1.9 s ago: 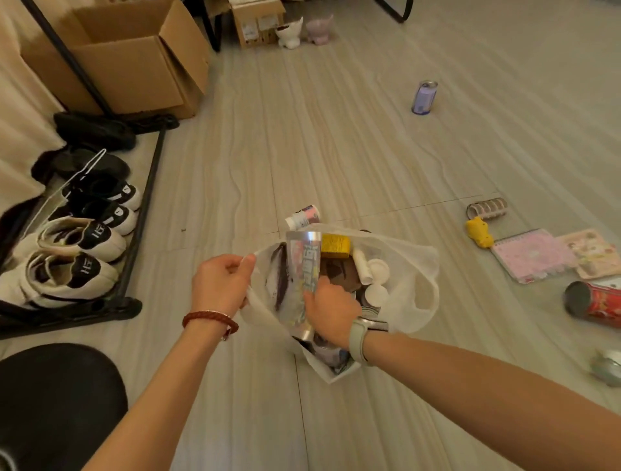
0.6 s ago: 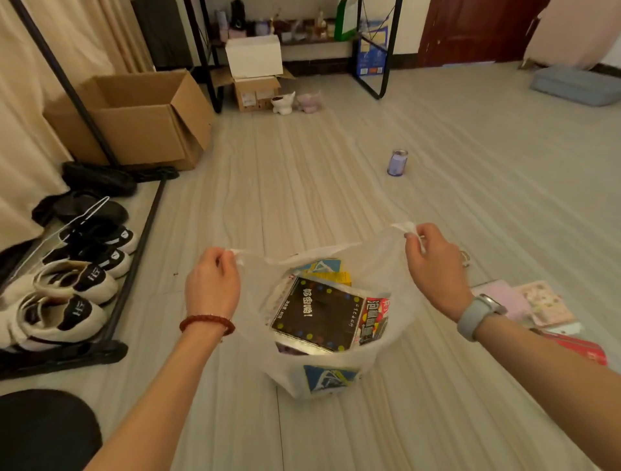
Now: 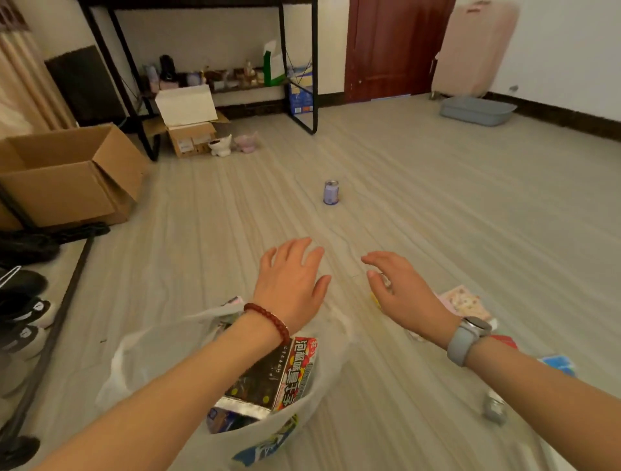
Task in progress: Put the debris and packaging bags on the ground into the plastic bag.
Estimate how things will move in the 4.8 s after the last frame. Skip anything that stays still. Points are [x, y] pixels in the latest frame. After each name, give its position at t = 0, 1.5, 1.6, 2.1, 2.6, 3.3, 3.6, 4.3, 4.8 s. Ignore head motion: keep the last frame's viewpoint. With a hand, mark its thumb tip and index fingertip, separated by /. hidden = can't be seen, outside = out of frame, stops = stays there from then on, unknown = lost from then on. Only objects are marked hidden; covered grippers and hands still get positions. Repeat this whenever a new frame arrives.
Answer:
small glass bottle with round white cap: [495, 406] [429, 288] [365, 269] [231, 363] [229, 348] [225, 361] stops
flat white box with barcode: hidden [462, 316] [433, 288] [262, 334] [268, 334] [277, 339] stops
translucent white tube: hidden hidden hidden outside outside outside outside [515, 439] [346, 293]
pink leopard-print tube: hidden outside outside outside outside outside outside outside [427, 301]
left hand: [328, 271]/[319, 248] [457, 297]/[436, 278] [391, 278]/[377, 257] [239, 366]/[229, 366] [248, 353]/[236, 334] [355, 281]/[351, 263] [490, 347]/[484, 328] [502, 445]/[488, 434] [343, 307]/[336, 285]
right hand: [367, 270]/[360, 257] [479, 330]/[489, 300] [450, 302]/[466, 271] [275, 323]/[264, 305] [298, 341]/[283, 318] [414, 327]/[391, 315] [559, 355]/[539, 338] outside [404, 314]/[403, 289]

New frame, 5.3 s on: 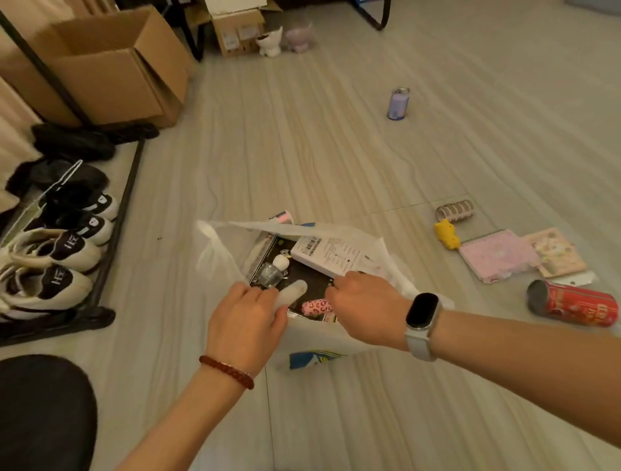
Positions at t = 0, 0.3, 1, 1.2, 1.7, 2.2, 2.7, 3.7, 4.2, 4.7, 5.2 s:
white plastic bag: [310, 293] [318, 293] [310, 292] [301, 294] [291, 285] [291, 285] [291, 285] [291, 285] [291, 285] [291, 285] [324, 308]
translucent white tube: [288, 295] [291, 315] [288, 320] hidden hidden hidden hidden hidden hidden hidden hidden
pink leopard-print tube: [317, 308] [338, 343] [287, 347] [287, 347] [287, 347] [287, 347] [287, 347] [287, 347] [287, 347] hidden hidden
pink spiral notebook: [498, 255] [498, 255] [498, 255] [498, 255] [498, 255] [498, 255] [507, 255] [442, 175] [194, 259] [173, 309] [200, 312]
red drink can: [572, 303] [572, 303] [572, 303] [572, 303] [572, 303] [572, 303] [541, 309] [499, 270] [274, 257] [281, 352] [314, 369]
left hand: [285, 308]/[277, 303] [283, 317]/[274, 319] [249, 398]/[249, 375] [261, 349]/[251, 357] [307, 275]/[306, 257] [523, 242]/[518, 227] [497, 260]/[482, 245] [427, 168]/[405, 142] [179, 266]/[147, 252] [161, 319]/[136, 307] [185, 325]/[163, 310]
right hand: [337, 299]/[334, 296] [343, 334]/[340, 321] [293, 316]/[281, 296] [308, 351]/[303, 333] [358, 273]/[349, 266] [611, 292]/[599, 272] [554, 340]/[557, 302] [494, 261]/[519, 237] [247, 277]/[269, 232] [267, 372]/[280, 333] [306, 361]/[297, 349]

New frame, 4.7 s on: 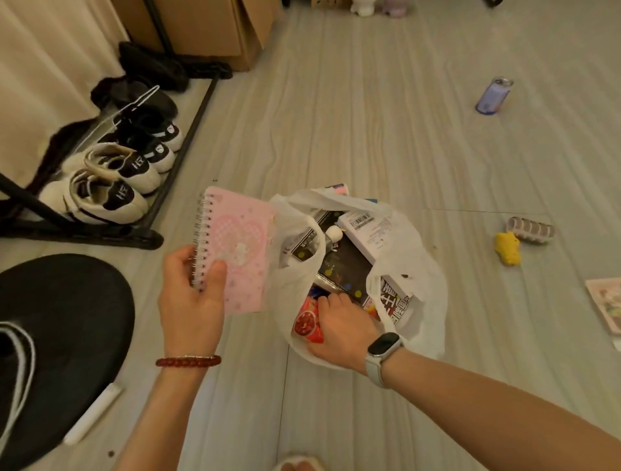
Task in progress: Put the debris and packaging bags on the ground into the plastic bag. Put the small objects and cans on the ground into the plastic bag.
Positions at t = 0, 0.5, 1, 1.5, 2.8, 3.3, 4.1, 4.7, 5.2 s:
white plastic bag: [359, 282] [362, 293] [370, 298] [376, 288] [382, 258] [364, 269] [367, 285] stops
pink spiral notebook: [233, 251] [260, 261] [359, 287] [425, 285] hidden hidden hidden hidden hidden
red drink can: [310, 320] [349, 347] stops
left hand: [221, 257]/[200, 239] [244, 269]/[226, 249] [341, 276]/[334, 260] [407, 264]/[396, 242] [262, 142]/[277, 152] [300, 194]/[272, 174] outside outside outside
right hand: [299, 336]/[318, 303] [342, 338]/[332, 323] [441, 262]/[448, 273] [500, 216]/[494, 242] [584, 99]/[567, 82] [472, 214]/[457, 191] outside outside outside

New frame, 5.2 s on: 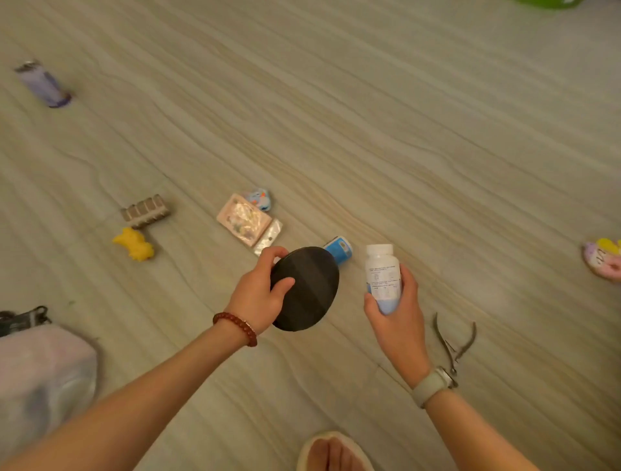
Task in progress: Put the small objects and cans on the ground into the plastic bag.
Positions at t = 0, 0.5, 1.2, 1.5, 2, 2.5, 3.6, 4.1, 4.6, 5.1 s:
white plastic bag: [39, 384] [39, 384] [39, 384] outside outside outside outside outside outside outside
black round pad: [304, 288] outside outside outside outside outside stops
white pill bottle with pale blue label: [383, 278] outside outside outside [49, 346] outside outside stops
left hand: [292, 274]/[289, 249] outside outside outside outside outside unknown
right hand: [366, 292]/[392, 261] outside outside outside outside/[7, 350] outside outside outside outside outside

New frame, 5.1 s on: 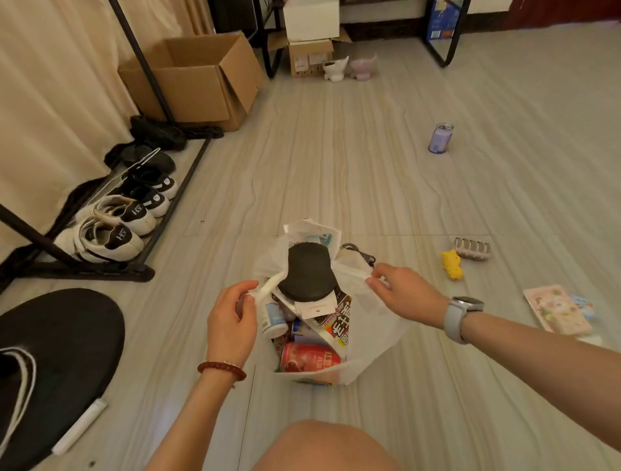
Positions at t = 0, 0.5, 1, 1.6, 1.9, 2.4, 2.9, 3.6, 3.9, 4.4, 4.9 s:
white plastic bag: [325, 311] [301, 311] stops
yellow toy figure: [451, 264] [451, 264] [451, 264] [449, 261] [446, 237] [294, 257] [277, 255] [279, 250] stops
peach illustrated card pack: [557, 310] [557, 310] [557, 310] [546, 309] [485, 271] [353, 248] [311, 242] [335, 258] stops
beige hair claw clip: [472, 249] [472, 249] [472, 249] [472, 249] [472, 249] [472, 249] [472, 249] [472, 249] [472, 249] [472, 249] [468, 270]
small light blue cartoon packet: [583, 308] [583, 308] [583, 308] [583, 308] [583, 308] [583, 308] [583, 308] [583, 308] [583, 308] [583, 308] [536, 307]
left hand: [247, 292]/[257, 280] [329, 235]/[327, 210] [465, 265]/[459, 246] [457, 266]/[441, 255] [454, 244]/[450, 227] [304, 264]/[295, 247] [287, 264]/[264, 245] [299, 228]/[288, 212] [416, 247]/[408, 234] [481, 269]/[491, 240] [479, 279]/[475, 264]
right hand: [366, 275]/[370, 276] [394, 245]/[390, 246] [535, 296]/[547, 285] [552, 324]/[566, 321] [500, 282]/[501, 275] [378, 240]/[369, 230] [330, 282]/[319, 254] [353, 282]/[345, 263] [472, 277]/[465, 260] [561, 302]/[588, 278] [538, 309]/[537, 298]

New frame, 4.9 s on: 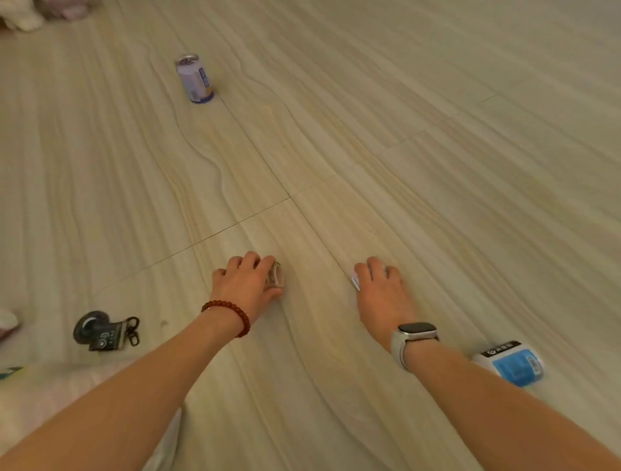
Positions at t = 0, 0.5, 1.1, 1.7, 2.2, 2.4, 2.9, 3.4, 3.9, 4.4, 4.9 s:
beige hair claw clip: [267, 274] outside outside outside outside stops
small light blue cartoon packet: [359, 282] [118, 353] outside outside outside stops
white bottle with bright blue label: [509, 364] [509, 364] [509, 364] [509, 364] [509, 364] [509, 364] [509, 364] [494, 380] outside hidden outside
left hand: [282, 281]/[275, 258] outside outside outside outside outside/[95, 468] [468, 404]/[449, 338] [495, 397]/[473, 347] outside/[1, 376] unknown
right hand: [362, 281]/[358, 265] [74, 358]/[80, 345] outside outside outside [221, 453]/[200, 392] outside outside/[595, 467] [252, 470]/[253, 455] outside outside

